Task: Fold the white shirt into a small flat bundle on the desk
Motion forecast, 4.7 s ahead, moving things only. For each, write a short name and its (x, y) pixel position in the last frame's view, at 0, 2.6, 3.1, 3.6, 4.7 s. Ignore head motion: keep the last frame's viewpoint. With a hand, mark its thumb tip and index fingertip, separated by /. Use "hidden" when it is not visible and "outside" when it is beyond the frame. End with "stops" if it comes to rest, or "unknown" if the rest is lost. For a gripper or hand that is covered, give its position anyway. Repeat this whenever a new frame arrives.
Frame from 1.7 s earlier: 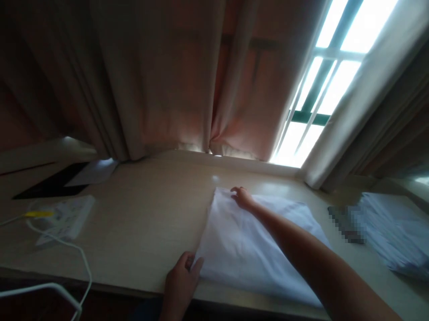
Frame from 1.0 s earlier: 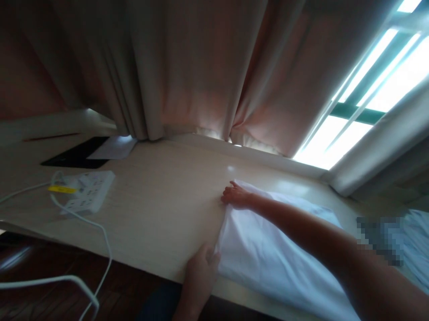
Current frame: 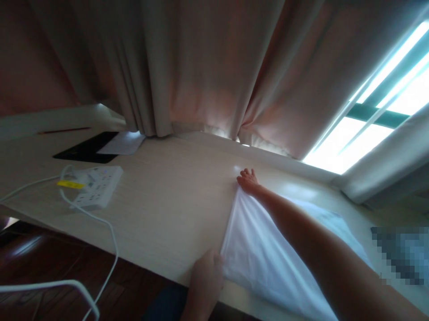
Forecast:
white shirt: (285, 247) (278, 242) (280, 239) (275, 239) (285, 243)
left hand: (219, 255)/(221, 265) (242, 180)/(234, 175) (287, 213)/(281, 198) (266, 206)/(260, 191) (236, 201)/(228, 196)
right hand: (241, 180)/(239, 182) (337, 203)/(340, 204) (291, 212)/(292, 201) unknown

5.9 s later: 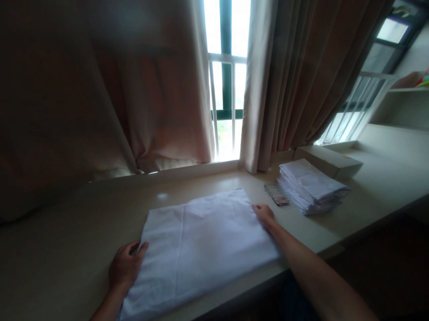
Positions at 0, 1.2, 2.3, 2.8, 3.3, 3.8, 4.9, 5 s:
white shirt: (202, 245) (205, 244) (211, 237) (206, 229) (206, 228) (210, 237) (202, 244) (203, 245)
left hand: (146, 242)/(141, 244) (147, 245)/(145, 240) (183, 223)/(182, 215) (251, 198)/(249, 192) (252, 198)/(247, 189) (194, 230)/(188, 217) (157, 289)/(146, 269) (157, 291)/(146, 270)
right hand: (254, 206)/(254, 209) (251, 214)/(252, 205) (282, 252)/(285, 254) (283, 250)/(284, 256) (284, 251)/(284, 255) (271, 250)/(271, 236) (247, 247)/(247, 230) (247, 247)/(247, 230)

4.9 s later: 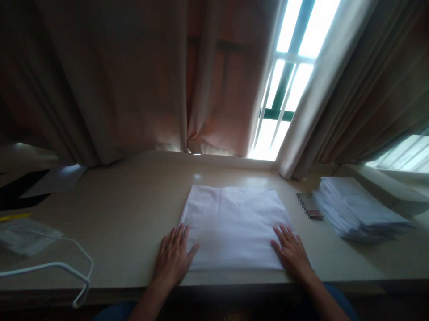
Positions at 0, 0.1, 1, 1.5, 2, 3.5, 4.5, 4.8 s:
left hand: (196, 246)/(189, 227) (195, 247)/(188, 228) (204, 233)/(195, 217) (206, 207)/(198, 197) (205, 209)/(197, 198) (230, 244)/(232, 228) (203, 247)/(192, 229) (203, 247)/(191, 229)
right hand: (274, 243)/(275, 228) (274, 242)/(275, 228) (274, 240)/(276, 227) (264, 213)/(267, 203) (265, 213)/(269, 204) (231, 239)/(234, 223) (280, 244)/(282, 228) unknown

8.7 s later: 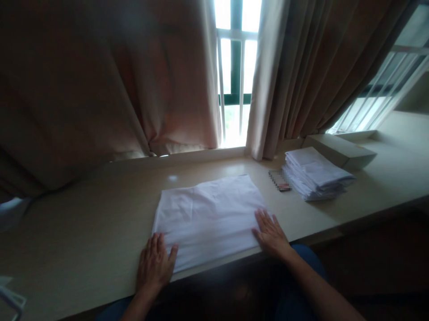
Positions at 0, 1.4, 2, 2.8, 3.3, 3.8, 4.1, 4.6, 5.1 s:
white shirt: (211, 219) (208, 217) (204, 219) (204, 222) (207, 223) (207, 226) (208, 228) (210, 229) (205, 222)
left hand: (174, 247)/(162, 234) (278, 248)/(280, 224) (274, 244)/(275, 224) (280, 242)/(281, 225) (211, 196)/(211, 186) (189, 199)/(183, 191) (178, 200)/(167, 193) (178, 200)/(166, 193) (171, 217)/(159, 208)
right hand: (254, 230)/(256, 213) (241, 209)/(247, 196) (238, 183)/(246, 176) (219, 185)/(223, 174) (200, 189)/(201, 183) (209, 192)/(210, 184) (222, 186)/(223, 179) unknown

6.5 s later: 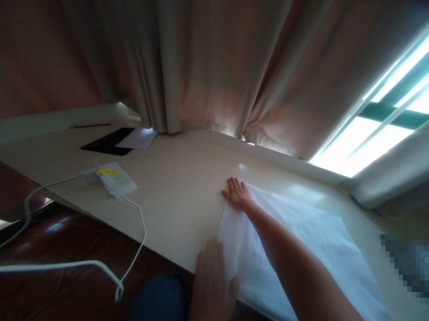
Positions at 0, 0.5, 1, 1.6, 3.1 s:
white shirt: (292, 254) (291, 260) (289, 251) (289, 269) (311, 252)
left hand: (233, 275)/(225, 246) (234, 274)/(225, 245) (228, 286)/(239, 261) (197, 280)/(224, 268) unknown
right hand: (223, 190)/(229, 180) (261, 217)/(263, 196) outside outside outside

